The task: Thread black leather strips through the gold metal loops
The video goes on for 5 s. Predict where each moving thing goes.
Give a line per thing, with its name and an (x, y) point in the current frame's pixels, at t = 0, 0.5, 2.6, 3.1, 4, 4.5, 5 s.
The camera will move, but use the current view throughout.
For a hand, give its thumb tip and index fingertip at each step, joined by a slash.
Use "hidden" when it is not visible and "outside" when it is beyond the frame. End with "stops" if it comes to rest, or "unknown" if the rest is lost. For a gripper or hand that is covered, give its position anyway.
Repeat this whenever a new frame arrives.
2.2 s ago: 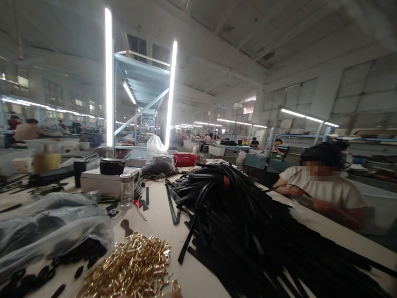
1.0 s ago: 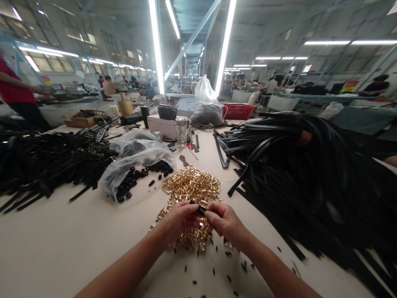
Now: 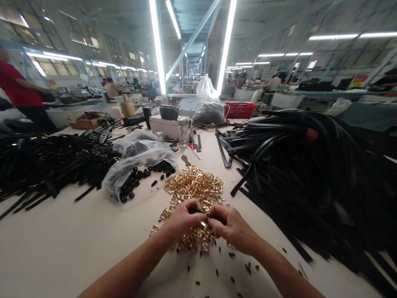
black leather strip with gold buckle: (205, 215) (206, 210) hidden (206, 213) (206, 199) (215, 190) (194, 194)
left hand: (207, 218)/(201, 215) (204, 210)/(201, 208) (207, 222)/(202, 218) (206, 213)/(199, 216) (210, 210)/(209, 215) unknown
right hand: (209, 222)/(208, 224) (207, 213)/(212, 219) unknown

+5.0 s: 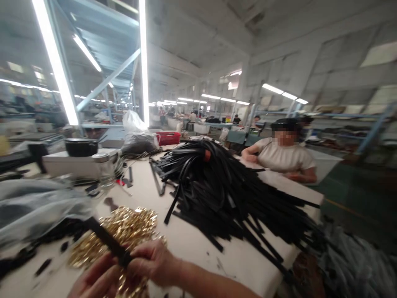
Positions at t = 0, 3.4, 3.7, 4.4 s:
right hand: (131, 261)/(129, 268) (110, 274)/(114, 273) (115, 271)/(118, 274) (119, 265)/(124, 272)

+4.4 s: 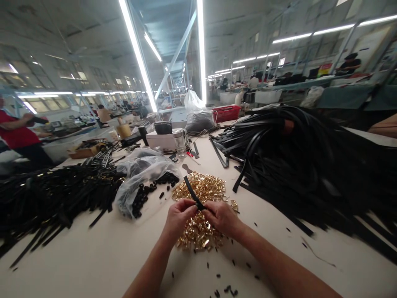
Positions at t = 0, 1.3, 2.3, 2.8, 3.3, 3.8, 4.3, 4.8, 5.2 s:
black leather strip with gold buckle: (195, 198) (196, 195) (187, 200) hidden hidden hidden hidden hidden hidden
black leather strip: hidden hidden hidden hidden hidden hidden (258, 191) (250, 192) (249, 186)

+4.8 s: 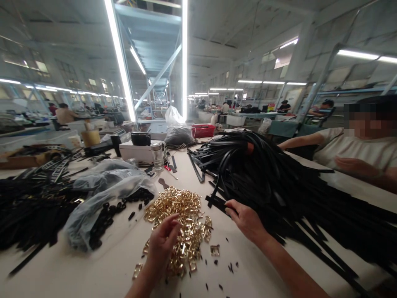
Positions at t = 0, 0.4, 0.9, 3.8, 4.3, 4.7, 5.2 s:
black leather strip: (222, 206) (221, 200) (216, 206) (207, 221) (191, 209) (186, 200) (206, 212)
right hand: (227, 208)/(226, 208) (225, 201)/(221, 202) (219, 200)/(219, 208) (191, 239)/(187, 223) unknown

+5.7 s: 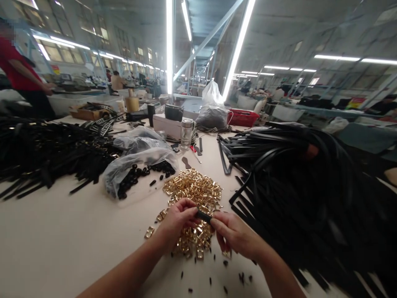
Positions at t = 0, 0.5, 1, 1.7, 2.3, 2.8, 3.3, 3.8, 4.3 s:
black leather strip: (207, 219) (209, 216) (210, 218) (221, 211) (211, 216) (208, 216) (214, 215) stops
left hand: (199, 209)/(195, 208) (198, 208)/(198, 205) (204, 216)/(206, 210) (198, 213)/(196, 232) (199, 208)/(198, 220) (198, 208)/(198, 219) (175, 179)/(175, 185) (167, 179)/(167, 177) (203, 215)/(193, 214)
right hand: (209, 220)/(213, 233) (207, 219)/(206, 216) (208, 219)/(209, 223) (218, 213)/(218, 214) (206, 219)/(203, 213) unknown

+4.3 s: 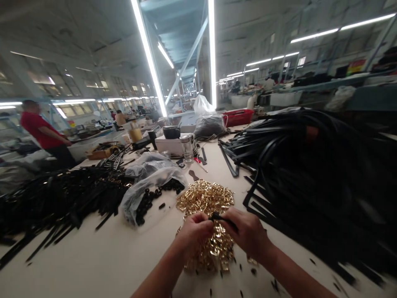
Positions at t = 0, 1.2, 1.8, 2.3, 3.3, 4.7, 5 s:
black leather strip: (226, 220) (223, 230) (229, 199) (232, 199) (222, 211) (218, 230) (222, 233)
gold metal buckle loop: (252, 260) (252, 260) (252, 260) (255, 262) (208, 223) (203, 221) (203, 219)
left hand: (214, 224)/(205, 226) (224, 233)/(217, 230) (214, 224)/(212, 223) (259, 263)/(259, 267) (211, 220)/(206, 221) (208, 222)/(204, 216) (207, 221)/(205, 215)
right hand: (221, 219)/(223, 224) (212, 232)/(211, 210) (232, 203)/(230, 203) (235, 203)/(233, 202) (219, 216)/(217, 217) (217, 225)/(218, 235) (215, 224)/(218, 235)

